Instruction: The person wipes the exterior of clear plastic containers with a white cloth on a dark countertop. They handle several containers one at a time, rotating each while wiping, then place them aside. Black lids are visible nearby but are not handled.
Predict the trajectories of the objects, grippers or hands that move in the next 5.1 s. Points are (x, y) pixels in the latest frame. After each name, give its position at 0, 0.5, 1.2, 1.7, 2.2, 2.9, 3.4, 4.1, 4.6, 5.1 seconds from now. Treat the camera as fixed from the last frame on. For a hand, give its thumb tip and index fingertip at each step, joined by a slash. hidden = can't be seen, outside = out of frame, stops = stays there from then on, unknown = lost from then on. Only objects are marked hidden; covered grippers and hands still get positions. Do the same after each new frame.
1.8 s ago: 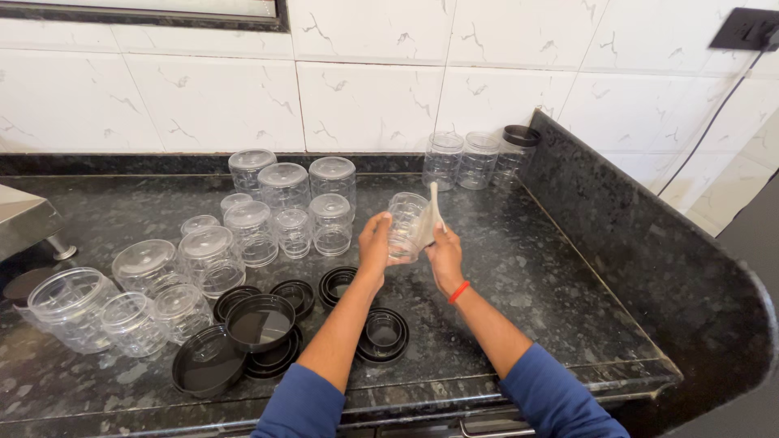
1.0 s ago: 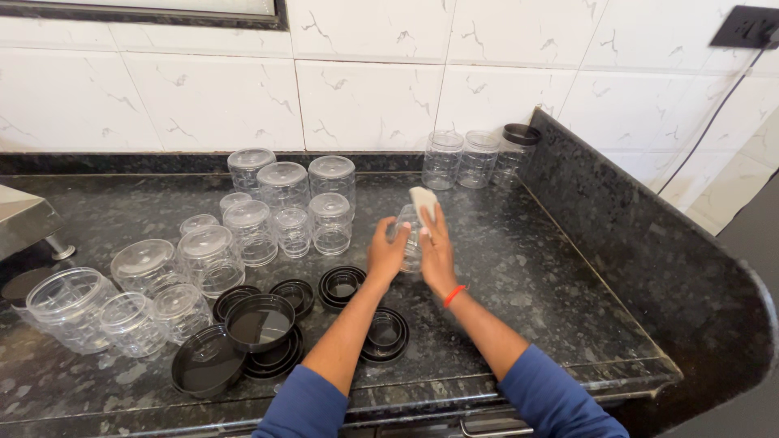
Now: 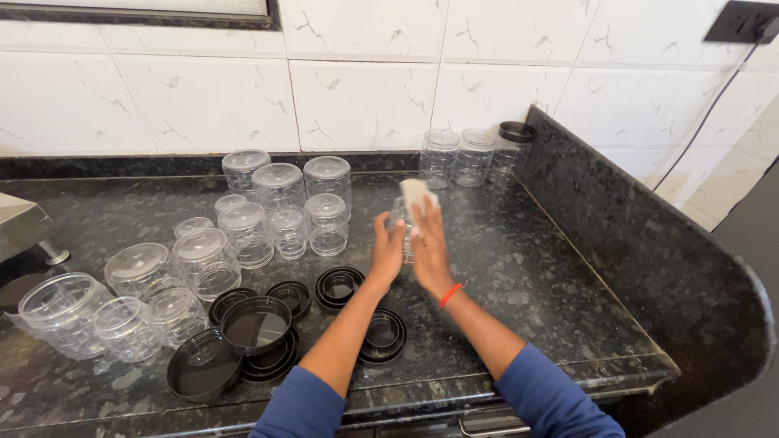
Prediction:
clear plastic jar: (404, 226) (401, 221) (383, 207) (404, 215) (398, 212) (386, 210) (385, 213) (391, 218) (400, 215) (387, 216)
white cloth: (416, 197) (421, 195) (404, 216) (408, 242) (413, 231) (392, 206) (391, 207) (394, 206) (412, 246) (382, 215)
left hand: (400, 222)/(391, 213) (392, 218)/(387, 207) (364, 214)/(362, 208) (377, 216)/(384, 216) (404, 219)/(379, 212) (381, 210)/(373, 213) (380, 208)/(370, 212) (385, 212)/(376, 217) (386, 213)/(385, 216) (365, 211)/(371, 219)
right hand: (414, 230)/(415, 203) (420, 224)/(425, 198) (408, 230)/(413, 207) (431, 218)/(409, 217) (421, 225)/(412, 213) (393, 242)/(396, 208) (391, 244)/(388, 217) (397, 243)/(395, 215) (425, 227)/(412, 218) (390, 248)/(378, 224)

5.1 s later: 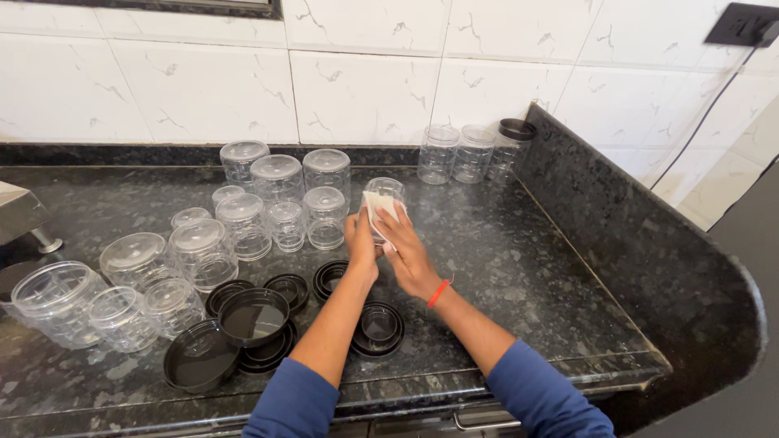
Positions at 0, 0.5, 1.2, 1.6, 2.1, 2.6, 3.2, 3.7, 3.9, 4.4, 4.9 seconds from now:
clear plastic jar: (385, 212) (391, 217) (371, 205) (409, 219) (402, 214) (402, 213) (399, 221) (399, 211) (407, 212) (412, 207) (391, 199)
white cloth: (380, 211) (390, 206) (378, 207) (422, 221) (422, 208) (426, 192) (391, 206) (407, 192) (432, 184) (421, 211) (416, 209)
left hand: (363, 207)/(369, 215) (368, 205)/(387, 215) (344, 204)/(363, 205) (396, 215)/(394, 218) (397, 213)/(386, 213) (397, 214)/(388, 212) (370, 212)/(384, 216) (393, 215)/(382, 217) (400, 219)/(391, 213) (387, 219)/(381, 209) (403, 215)/(370, 195)
right hand: (387, 244)/(376, 220) (397, 241)/(390, 214) (387, 245)/(384, 215) (435, 218)/(423, 211) (422, 226)/(427, 208) (425, 219)/(429, 198) (394, 237)/(381, 220) (397, 234)/(406, 200) (408, 223)/(429, 192) (399, 231)/(417, 206) (399, 245)/(421, 200)

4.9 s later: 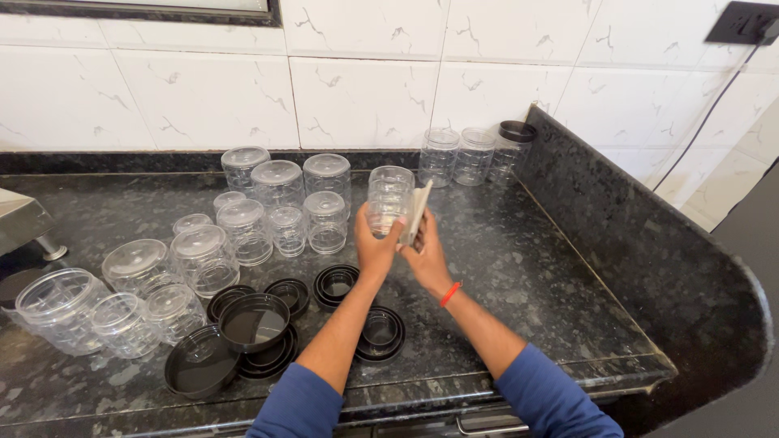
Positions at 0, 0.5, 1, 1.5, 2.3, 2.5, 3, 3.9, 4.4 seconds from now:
clear plastic jar: (391, 202) (403, 210) (392, 220) (391, 218) (387, 207) (391, 210) (392, 204) (412, 214) (421, 215)
white cloth: (416, 212) (432, 199) (407, 202) (408, 199) (381, 211) (400, 199) (415, 197) (436, 189) (428, 216)
left hand: (403, 218)/(370, 198) (397, 224)/(381, 203) (385, 216)/(374, 208) (379, 214)/(374, 214) (357, 212)/(367, 212) (372, 211)/(376, 212) (395, 221)/(377, 209) (412, 239)/(396, 214) (399, 230)/(402, 215)
right hand: (399, 248)/(421, 202) (407, 246)/(441, 195) (411, 248)/(417, 196) (407, 247)/(412, 197) (389, 270)/(377, 216) (384, 251)/(405, 199) (386, 250)/(408, 207) (416, 227)/(435, 192) (417, 224)/(431, 200)

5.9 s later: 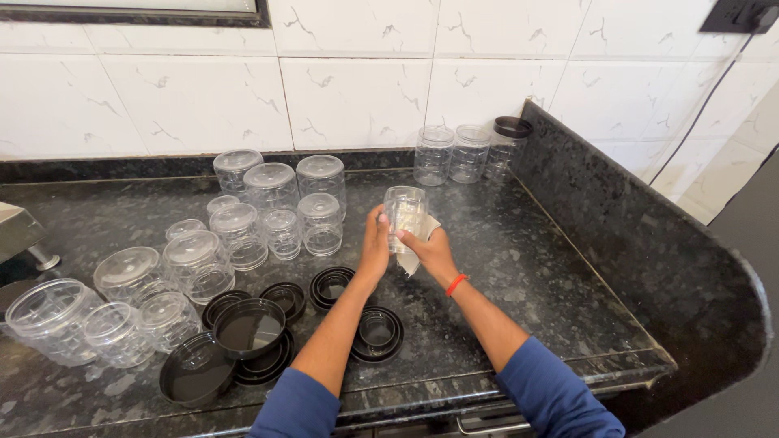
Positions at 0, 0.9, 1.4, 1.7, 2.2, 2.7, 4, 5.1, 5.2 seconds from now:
clear plastic jar: (404, 219) (369, 207) (373, 209) (373, 209) (401, 221) (385, 220) (401, 221) (374, 215) (374, 215)
white cloth: (414, 237) (379, 219) (386, 226) (400, 229) (417, 243) (385, 206) (420, 214) (399, 260) (399, 258)
left hand: (382, 216)/(385, 204) (360, 207)/(368, 214) (365, 210)/(367, 217) (357, 210)/(366, 213) (392, 217)/(390, 218) (369, 212)/(377, 221) (384, 219)/(379, 209) (351, 209)/(370, 205) (354, 209)/(368, 205)
right hand: (401, 232)/(402, 220) (391, 245)/(378, 220) (388, 248)/(380, 231) (404, 234)/(402, 214) (431, 219)/(416, 214) (388, 242)/(377, 217) (393, 243)/(425, 203) (408, 242)/(399, 234) (405, 243)/(402, 233)

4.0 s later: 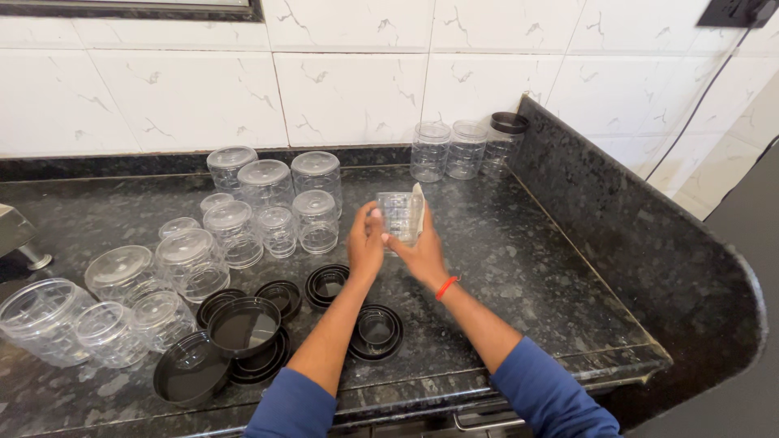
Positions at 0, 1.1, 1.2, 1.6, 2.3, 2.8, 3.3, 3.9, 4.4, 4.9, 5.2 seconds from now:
clear plastic jar: (397, 218) (370, 212) (369, 212) (357, 222) (312, 206) (358, 190) (364, 188) (381, 181) (510, 171) stops
white cloth: (416, 211) (395, 257) (395, 255) (405, 242) (294, 290) (248, 342) (211, 373) (229, 352) (283, 303) (331, 257) (377, 259)
left hand: (379, 215)/(375, 206) (347, 206)/(365, 202) (349, 206)/(364, 202) (350, 213)/(346, 206) (332, 232)/(292, 184) (373, 207)/(374, 196) (375, 209)/(381, 196) (388, 183)/(375, 182) (255, 16)/(278, 29) (312, 239)/(292, 242) (353, 247)/(331, 251)
right hand: (389, 240)/(421, 199) (404, 239)/(395, 231) (401, 239)/(398, 230) (412, 228)/(414, 234) (292, 295)/(302, 298) (254, 362)/(268, 355) (220, 388)/(241, 383) (233, 363)/(246, 350) (283, 318)/(288, 310) (330, 266)/(340, 265) (369, 245)/(378, 247)

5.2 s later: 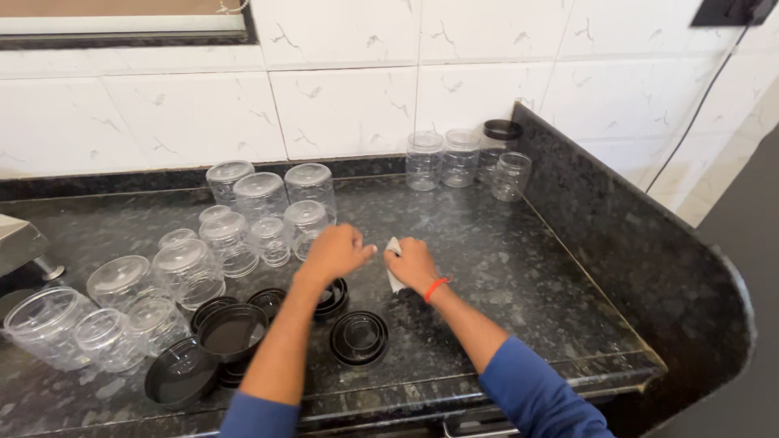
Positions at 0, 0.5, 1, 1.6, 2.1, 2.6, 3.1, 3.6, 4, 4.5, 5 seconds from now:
white cloth: (394, 264) (417, 269) (419, 262) (430, 234) (429, 225) (427, 226) (431, 226) (397, 219) (408, 216) (385, 228) (408, 214)
clear plastic jar: (307, 227) (307, 227) (343, 223) (420, 225) (415, 226) (413, 217) (419, 227) (393, 229) (394, 235) (379, 226) (387, 236)
left hand: (373, 251)/(351, 254) (353, 233)/(327, 204) (360, 233)/(314, 197) (405, 256)/(385, 206) (415, 258)/(386, 211) (411, 245)/(372, 206) (415, 259)/(390, 211) (409, 251)/(383, 205) (406, 258)/(390, 209) (398, 242)/(365, 207) (408, 256)/(387, 209)
right hand: (387, 250)/(396, 252) (415, 252)/(417, 260) (418, 247)/(418, 255) (437, 224)/(426, 225) (450, 227)/(437, 225) (450, 228)/(439, 229) (436, 226)/(421, 223) (404, 245)/(398, 214) (410, 238)/(407, 209) (395, 255)/(381, 230) (414, 239)/(406, 207)

